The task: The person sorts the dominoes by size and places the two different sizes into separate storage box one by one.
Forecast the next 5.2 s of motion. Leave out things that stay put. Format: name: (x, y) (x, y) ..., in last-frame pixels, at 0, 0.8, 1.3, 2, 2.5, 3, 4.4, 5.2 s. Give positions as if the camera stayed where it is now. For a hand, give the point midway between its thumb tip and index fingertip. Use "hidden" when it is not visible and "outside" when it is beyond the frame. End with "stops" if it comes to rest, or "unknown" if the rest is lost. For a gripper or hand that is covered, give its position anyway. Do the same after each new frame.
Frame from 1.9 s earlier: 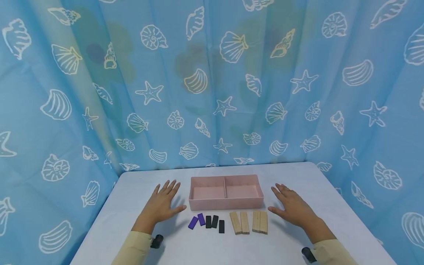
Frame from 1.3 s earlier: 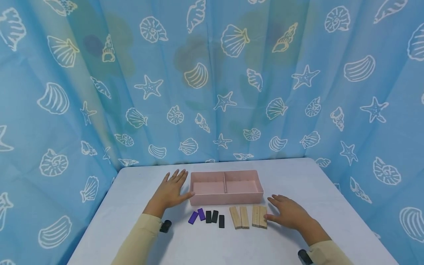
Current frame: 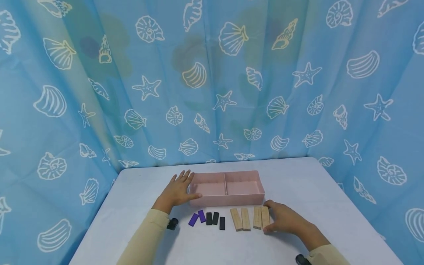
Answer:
wooden block: (266, 217) (262, 212) (259, 201) (250, 183) (243, 178) (236, 178) (229, 187) (230, 187)
right hand: (264, 215) (260, 205) (259, 191) (251, 176) (244, 171) (237, 174) (230, 186) (234, 185)

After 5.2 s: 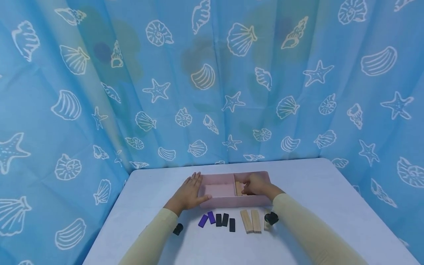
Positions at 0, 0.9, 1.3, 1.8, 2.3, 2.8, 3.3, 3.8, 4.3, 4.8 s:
wooden block: (268, 225) (268, 225) (268, 225) (268, 225) (268, 225) (268, 220) (267, 220) (266, 220) (265, 218) (263, 208)
right hand: (244, 186) (269, 195) (271, 203) (271, 209) (270, 212) (270, 214) (268, 213) (266, 212) (267, 209) (265, 198)

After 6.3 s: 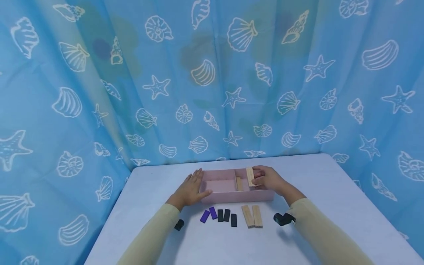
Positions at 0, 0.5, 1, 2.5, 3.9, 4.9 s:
wooden block: (251, 177) (245, 179) (247, 183) stops
right hand: (254, 173) (248, 175) (249, 180) (247, 183) (254, 176) (262, 182)

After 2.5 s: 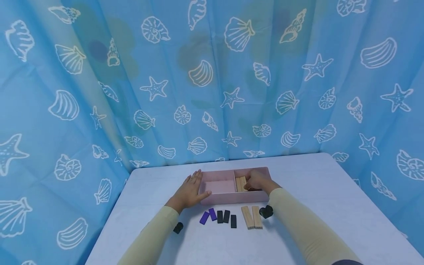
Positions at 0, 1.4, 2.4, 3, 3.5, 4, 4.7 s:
right hand: (246, 183) (254, 177) (262, 182) (261, 196) (261, 202) (260, 205) (256, 210)

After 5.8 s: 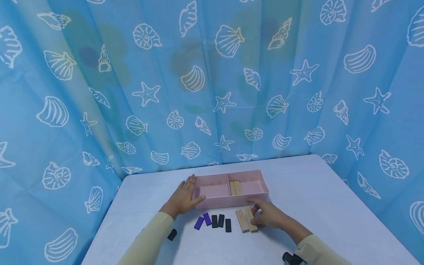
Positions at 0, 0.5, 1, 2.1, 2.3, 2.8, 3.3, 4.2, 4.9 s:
wooden block: (251, 220) (250, 210) (252, 201) (249, 185) (249, 183) (246, 182) (245, 184) (242, 188) (242, 188)
right hand: (250, 207) (250, 202) (252, 194) (251, 178) (251, 177) (248, 177) (246, 180) (245, 187) (245, 186)

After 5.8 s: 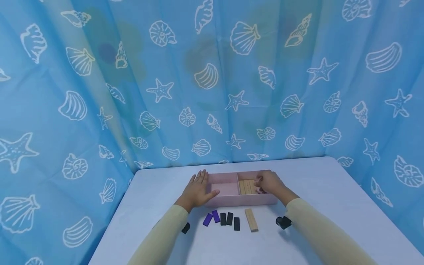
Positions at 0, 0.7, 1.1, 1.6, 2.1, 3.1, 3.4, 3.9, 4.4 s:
right hand: (257, 180) (261, 179) (264, 187) (263, 196) (259, 204) (251, 211) stops

